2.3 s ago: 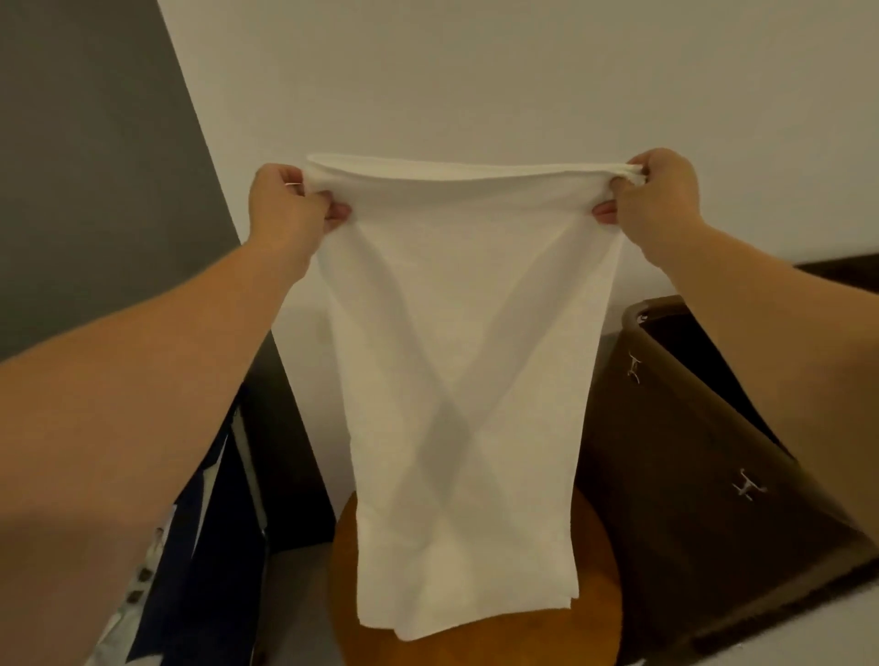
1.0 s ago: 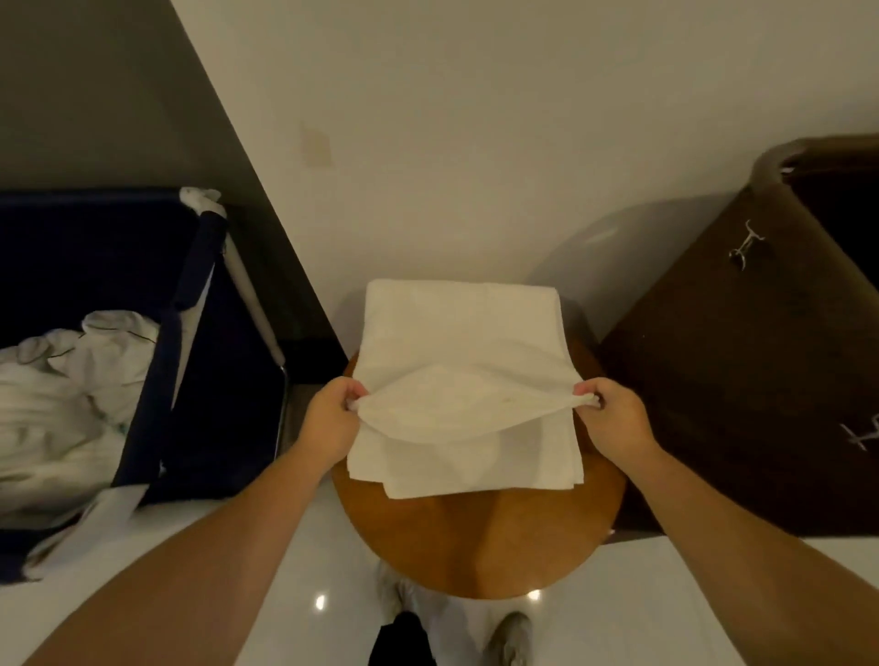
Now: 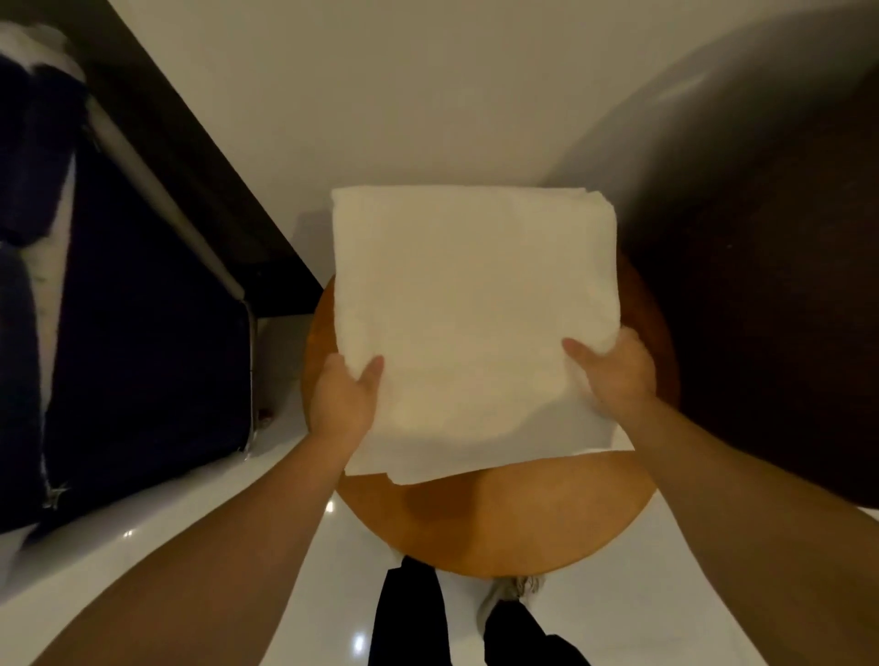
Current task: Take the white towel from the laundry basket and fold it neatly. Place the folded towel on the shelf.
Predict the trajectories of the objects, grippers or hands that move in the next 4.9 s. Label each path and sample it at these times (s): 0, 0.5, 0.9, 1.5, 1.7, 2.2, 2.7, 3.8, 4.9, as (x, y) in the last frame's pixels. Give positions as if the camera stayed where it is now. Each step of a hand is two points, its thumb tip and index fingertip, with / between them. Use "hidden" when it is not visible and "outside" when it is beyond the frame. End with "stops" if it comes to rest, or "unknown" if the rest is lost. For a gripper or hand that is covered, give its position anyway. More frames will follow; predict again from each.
folded white towel: (475, 330) (479, 330) (477, 324) (479, 323) (478, 311) (498, 323) (570, 446) hidden hidden
left hand: (379, 353)/(358, 361) (386, 353)/(356, 358) (397, 343)/(374, 341) (396, 333)/(379, 323) (374, 287)/(373, 291) (430, 318)/(389, 285) (418, 450)/(389, 370) unknown
right hand: (566, 336)/(607, 337) (565, 335)/(604, 335) (546, 328)/(556, 320) (559, 327)/(557, 326) (564, 294)/(556, 306) (577, 312)/(583, 288) (753, 446)/(759, 382) unknown

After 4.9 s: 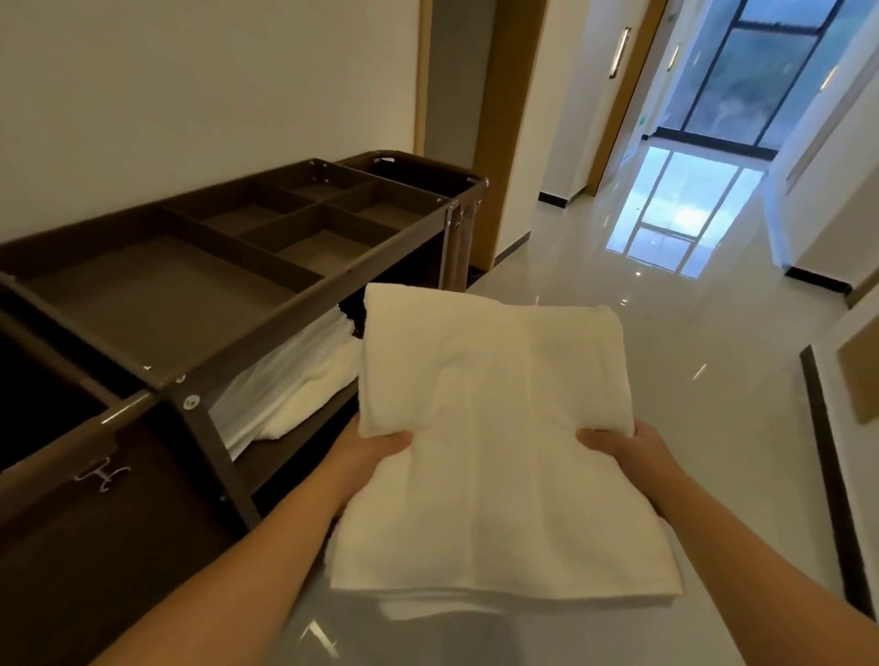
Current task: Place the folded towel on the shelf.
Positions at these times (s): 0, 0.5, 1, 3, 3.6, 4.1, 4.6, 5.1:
folded white towel: (497, 448) (496, 339) (461, 327) (438, 328) (440, 327) (423, 313) (404, 306) (386, 294)
left hand: (420, 437)/(400, 404) (450, 348)/(409, 346) (439, 340)/(390, 354) (396, 348)/(379, 348) (413, 358)/(431, 337) (395, 344)/(404, 312) (388, 355)/(390, 313) (376, 330)/(368, 296)
right hand: (582, 444)/(582, 421) (537, 318)/(528, 307) (473, 304)/(462, 292) (441, 354)/(428, 324) (446, 359)/(439, 322) (433, 320)/(433, 300) (421, 326)/(412, 303) (401, 320)/(390, 277)

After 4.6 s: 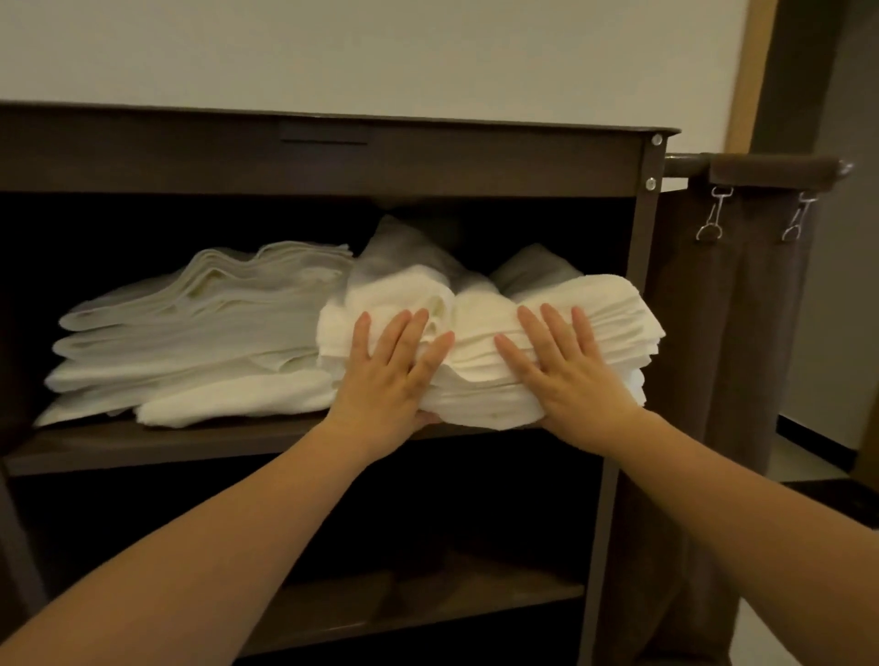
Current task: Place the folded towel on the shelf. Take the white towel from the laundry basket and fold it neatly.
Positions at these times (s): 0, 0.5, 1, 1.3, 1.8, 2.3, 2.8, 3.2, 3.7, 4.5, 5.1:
folded white towel: (483, 334) (482, 323) (506, 290) (506, 290) (506, 290) hidden hidden hidden hidden hidden hidden
left hand: (425, 430)/(438, 330) (448, 389)/(448, 315) (430, 358)/(429, 331) (329, 184)/(331, 188) unknown
right hand: (537, 418)/(499, 331) (493, 382)/(504, 298) (494, 336)/(494, 332) (414, 140)/(407, 166) unknown

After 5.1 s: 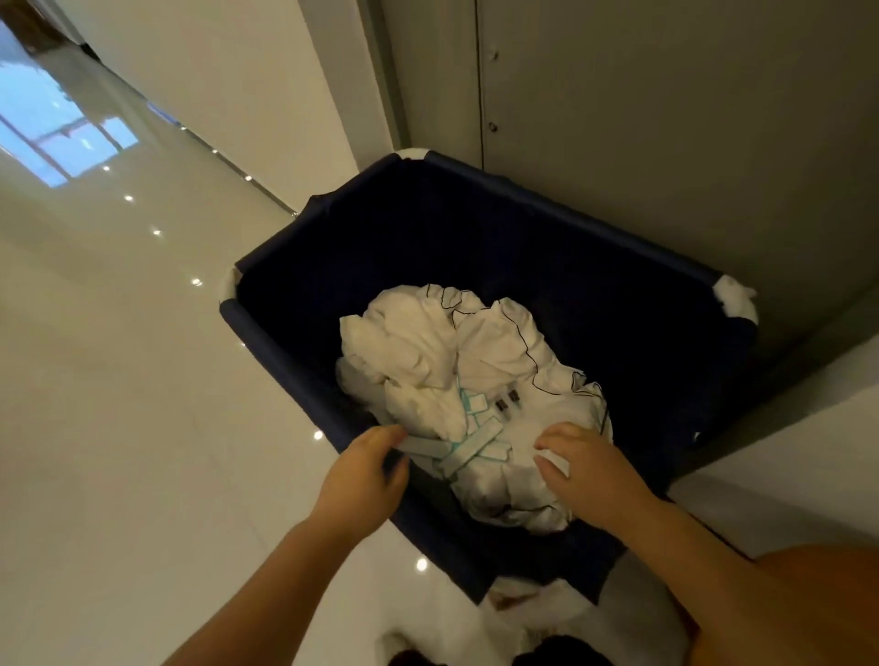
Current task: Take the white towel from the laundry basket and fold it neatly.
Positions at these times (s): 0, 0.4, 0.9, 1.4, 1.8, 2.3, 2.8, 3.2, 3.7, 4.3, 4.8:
crumpled white towel: (405, 364) (405, 364) (405, 364) (407, 339) (434, 331) (454, 280) (510, 281) (541, 266) (494, 101) (495, 178) (495, 16)
left hand: (405, 462)/(407, 436) (398, 362)/(406, 349) (382, 375)/(404, 364) (415, 357)/(425, 355) (445, 297)/(458, 293) (526, 133)/(548, 135) outside outside outside outside unknown
right hand: (538, 459)/(535, 449) (503, 399)/(508, 409) (442, 401)/(444, 421) (461, 428)/(465, 437) (479, 381)/(483, 389) (524, 247)/(561, 209) (642, 135)/(625, 156) outside (691, 148)/(697, 155) outside outside

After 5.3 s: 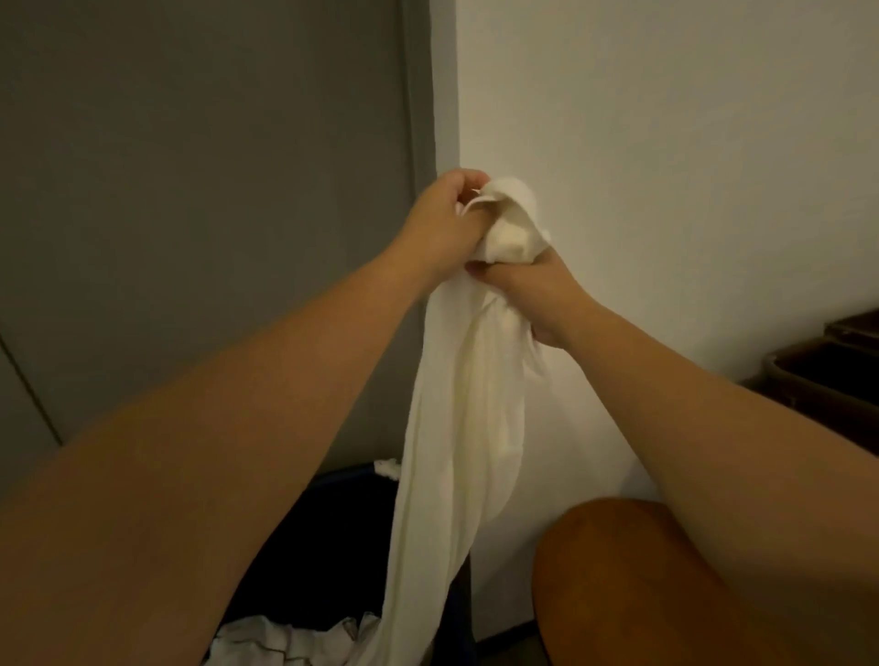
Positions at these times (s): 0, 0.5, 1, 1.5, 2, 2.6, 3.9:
crumpled white towel: (460, 412) (675, 367) (754, 335) outside outside (802, 423) (857, 375)
left hand: (494, 196)/(494, 185) (639, 486)/(588, 426) (673, 342)/(665, 348) (872, 249)/(873, 249) outside (796, 406)/(733, 370) (826, 409)/(804, 390)
right hand: (469, 267)/(476, 242) (721, 248)/(728, 228) (832, 218)/(842, 205) outside outside (803, 358)/(798, 331) outside

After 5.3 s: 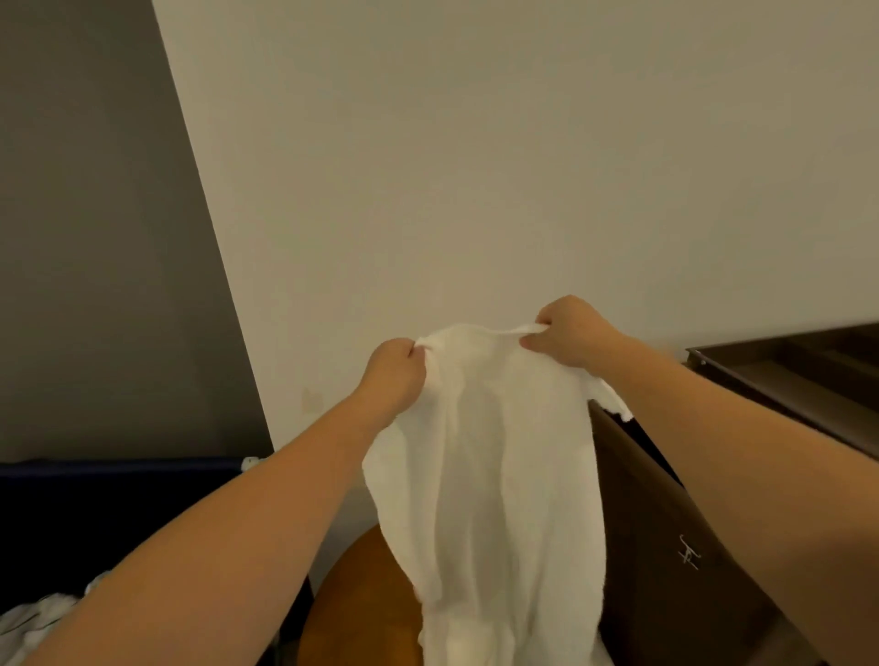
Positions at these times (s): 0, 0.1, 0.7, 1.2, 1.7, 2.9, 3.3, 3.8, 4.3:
crumpled white towel: (494, 488) (488, 501) (500, 518) (489, 530) (504, 506) (508, 519) (498, 512) (477, 521) (465, 523)
left hand: (414, 345)/(418, 370) (417, 347)/(425, 365) (468, 387)/(488, 379) (485, 359)/(492, 354) (505, 384)/(504, 378) (512, 328)/(502, 353) (487, 340)/(485, 357) (448, 335)/(449, 355) (438, 345)/(448, 359)
right hand: (521, 338)/(539, 347) (511, 341)/(521, 360) (492, 336)/(520, 365) (480, 379)/(496, 391) (527, 355)/(510, 366) (518, 391)/(561, 420) (550, 391)/(581, 402) (517, 429)/(527, 436) (490, 469)/(513, 448)

